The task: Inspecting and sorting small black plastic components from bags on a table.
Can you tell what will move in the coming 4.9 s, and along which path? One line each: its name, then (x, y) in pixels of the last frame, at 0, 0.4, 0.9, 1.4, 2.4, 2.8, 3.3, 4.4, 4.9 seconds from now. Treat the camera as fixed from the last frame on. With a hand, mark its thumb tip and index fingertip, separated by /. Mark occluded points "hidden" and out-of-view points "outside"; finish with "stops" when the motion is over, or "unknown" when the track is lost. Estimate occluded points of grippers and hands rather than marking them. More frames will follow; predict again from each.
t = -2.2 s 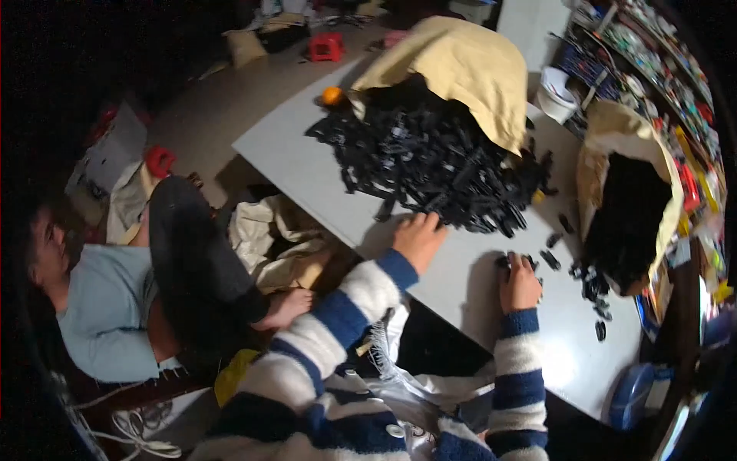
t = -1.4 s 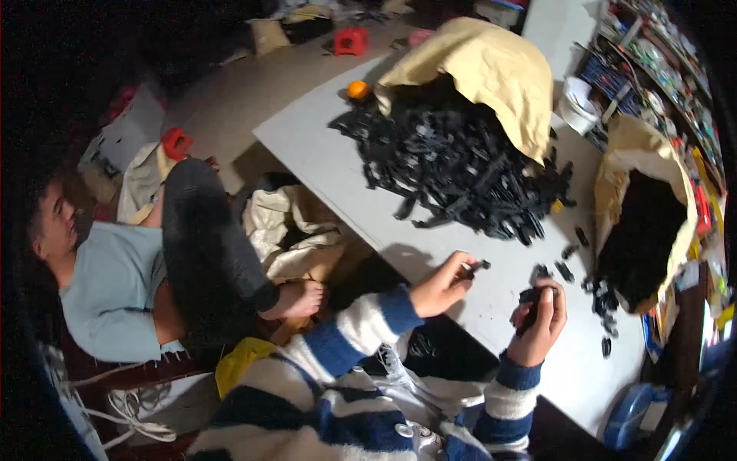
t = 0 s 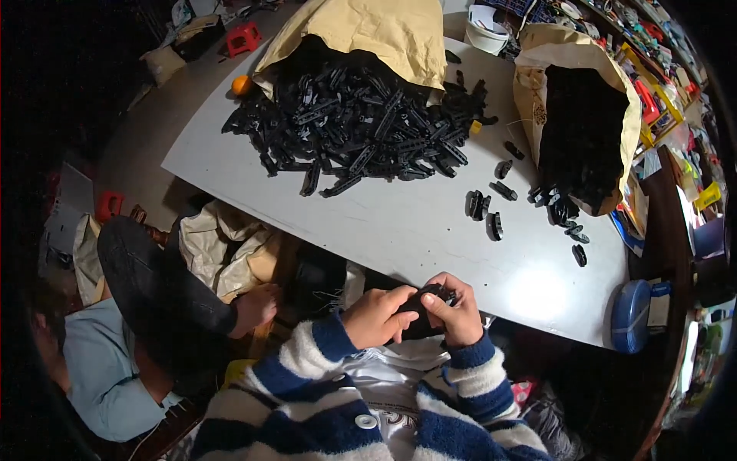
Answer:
long black plastic part: (341, 186) (341, 186) (364, 216) (430, 272) hidden hidden hidden hidden hidden
long black plastic part: (310, 179) (310, 179) (310, 179) (310, 179) (310, 179) (322, 192) (378, 218) (394, 298) hidden
short black plastic clip: (494, 226) (494, 226) (494, 231) (451, 291) hidden hidden hidden hidden hidden
short black plastic clip: (474, 204) (474, 204) (474, 204) (474, 204) (474, 204) (474, 204) (449, 236) (396, 292) hidden
left hand: (412, 317)/(418, 299) (357, 221)/(372, 209) (357, 210)/(362, 203) (429, 286)/(427, 260) (366, 258)/(374, 245) (315, 193)/(323, 177) (378, 232)/(375, 225) (400, 305)/(395, 297) (326, 342)/(324, 354)
right hand: (424, 298)/(425, 294) (516, 254)/(515, 244) (499, 237)/(495, 224) (447, 288)/(434, 281) (437, 296)/(440, 288) (490, 213)/(486, 199) (454, 255)/(454, 234) (406, 273)/(401, 260) (480, 180)/(479, 165)

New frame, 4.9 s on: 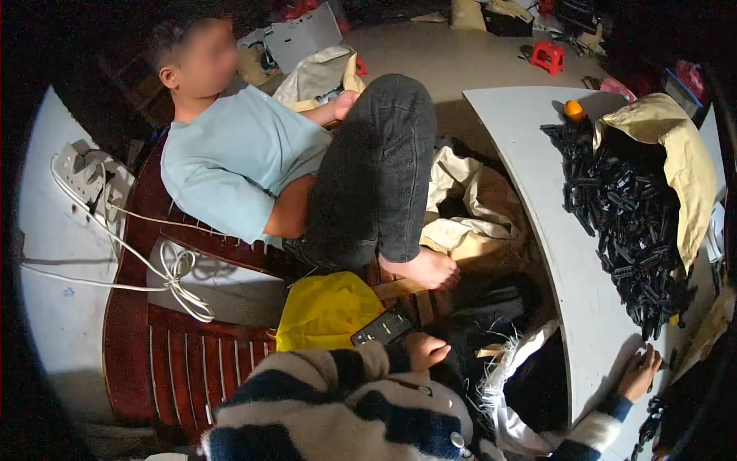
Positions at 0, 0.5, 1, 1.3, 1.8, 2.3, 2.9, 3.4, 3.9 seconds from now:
left hand: (448, 348)/(433, 353) (450, 346)/(435, 350) (448, 343)/(433, 348) (450, 345)/(433, 350) (449, 345)/(435, 349) (450, 344)/(436, 347) (444, 349)/(439, 347) (433, 262)/(443, 236) (444, 370)/(456, 322)
right hand: (642, 356)/(651, 345) (646, 366)/(657, 356) (642, 364)/(650, 359) stops

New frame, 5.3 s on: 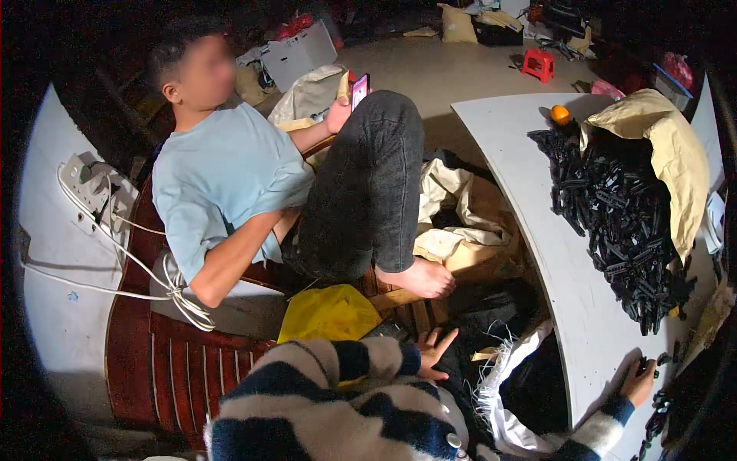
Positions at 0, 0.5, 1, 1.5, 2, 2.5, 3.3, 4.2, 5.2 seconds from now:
long black plastic part: hidden hidden hidden hidden hidden (620, 267) (610, 376) (552, 404) hidden
long black plastic part: hidden hidden hidden hidden hidden hidden (630, 277) (630, 277) (607, 367)
short black plastic clip: hidden hidden hidden hidden hidden (630, 371) (603, 390) (548, 413) hidden
short black plastic clip: hidden hidden hidden hidden hidden (656, 373) (656, 373) (656, 373) (593, 393)
right hand: (640, 363)/(650, 359) (641, 363)/(652, 358) (640, 361)/(651, 356) (641, 357)/(649, 356) (636, 363)/(643, 367) (631, 366)/(633, 375) (605, 393)/(610, 387) (551, 409)/(560, 402) (584, 393)/(596, 385)

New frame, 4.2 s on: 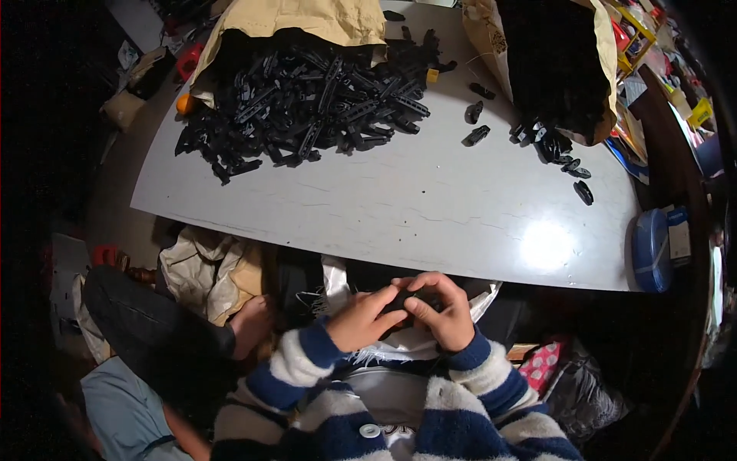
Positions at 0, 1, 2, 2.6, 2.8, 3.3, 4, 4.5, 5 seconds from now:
long black plastic part: (309, 141) (385, 227) (411, 254) hidden hidden hidden hidden hidden hidden
long black plastic part: hidden (303, 157) (303, 157) (303, 157) (303, 157) (310, 156) (386, 231) (396, 275) hidden
short black plastic clip: (476, 136) (411, 256) (430, 270) hidden hidden hidden hidden hidden hidden
short black plastic clip: (473, 112) (473, 112) (473, 112) (473, 112) (473, 112) (464, 129) (404, 248) (404, 277) hidden
left hand: (399, 313)/(406, 293) (377, 234)/(376, 224) (418, 279)/(414, 246) (368, 221)/(360, 206) (321, 167)/(303, 156) (321, 159)/(307, 158) (394, 246)/(387, 219) (389, 266)/(395, 247) (255, 172)/(243, 164)
right hand: (409, 302)/(412, 283) (414, 257)/(413, 239) (420, 273)/(422, 242) (464, 181)/(456, 159) (489, 128)/(482, 107) (482, 139)/(476, 123) (404, 241)/(406, 228) (415, 257)/(424, 256) (526, 206)/(528, 200)

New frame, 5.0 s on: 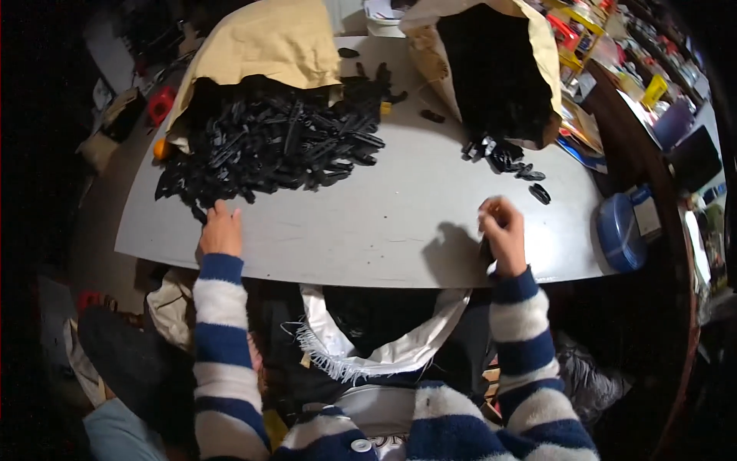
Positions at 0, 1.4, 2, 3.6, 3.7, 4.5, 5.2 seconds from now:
long black plastic part: hidden (388, 261) (384, 308) hidden hidden hidden hidden
long black plastic part: hidden hidden hidden (372, 261) (370, 263) (396, 291) (388, 279)
short black plastic clip: hidden (406, 278) (408, 301) hidden hidden hidden hidden
short black plastic clip: hidden (443, 190) (443, 190) (409, 281) (409, 282) (411, 283) (394, 290)
left hand: (233, 213)/(221, 206) (392, 289)/(380, 254) (386, 326)/(384, 302) (371, 272)/(376, 258) (374, 276)/(378, 260) (396, 304)/(394, 285) (383, 299)/(376, 276)
right hand: (484, 218)/(485, 212) (392, 283)/(390, 264) (389, 317)/(396, 300) (405, 253)/(407, 268) (407, 253)/(407, 267) (394, 286)/(402, 275) (393, 292)/(386, 268)

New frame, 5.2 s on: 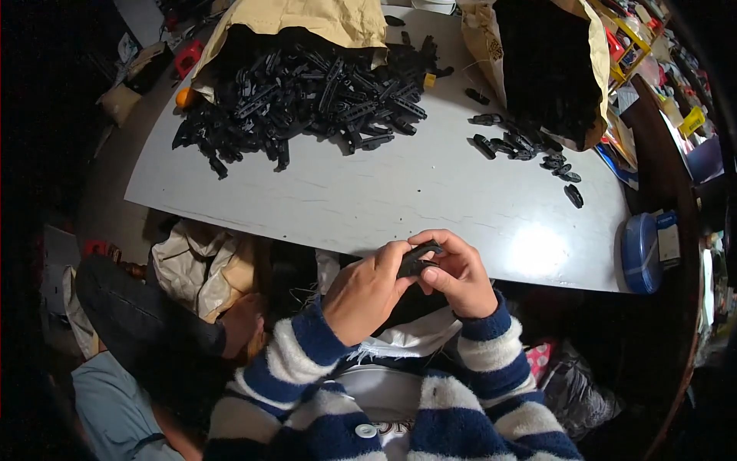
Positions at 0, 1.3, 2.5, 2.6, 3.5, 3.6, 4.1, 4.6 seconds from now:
long black plastic part: hidden (329, 172) (410, 244) (410, 254) hidden hidden hidden hidden
long black plastic part: (218, 167) (218, 167) (218, 167) (218, 167) (250, 183) (254, 185) (278, 197) (400, 235)
short black plastic clip: hidden hidden hidden hidden hidden hidden (547, 166) (413, 273)
left hand: (407, 277)/(404, 251) (316, 171)/(316, 168) (418, 263)/(410, 230) (414, 269)/(406, 233) (226, 169)/(228, 147) (218, 175)/(222, 159) (276, 210)/(268, 197) (393, 247)/(393, 221)
right hand: (422, 271)/(417, 244) (490, 158)/(491, 143) (421, 239)/(414, 226) (417, 246)/(409, 237) (479, 236)/(478, 222) (495, 217)/(496, 208) (558, 166)/(555, 165) (431, 286)/(423, 268)

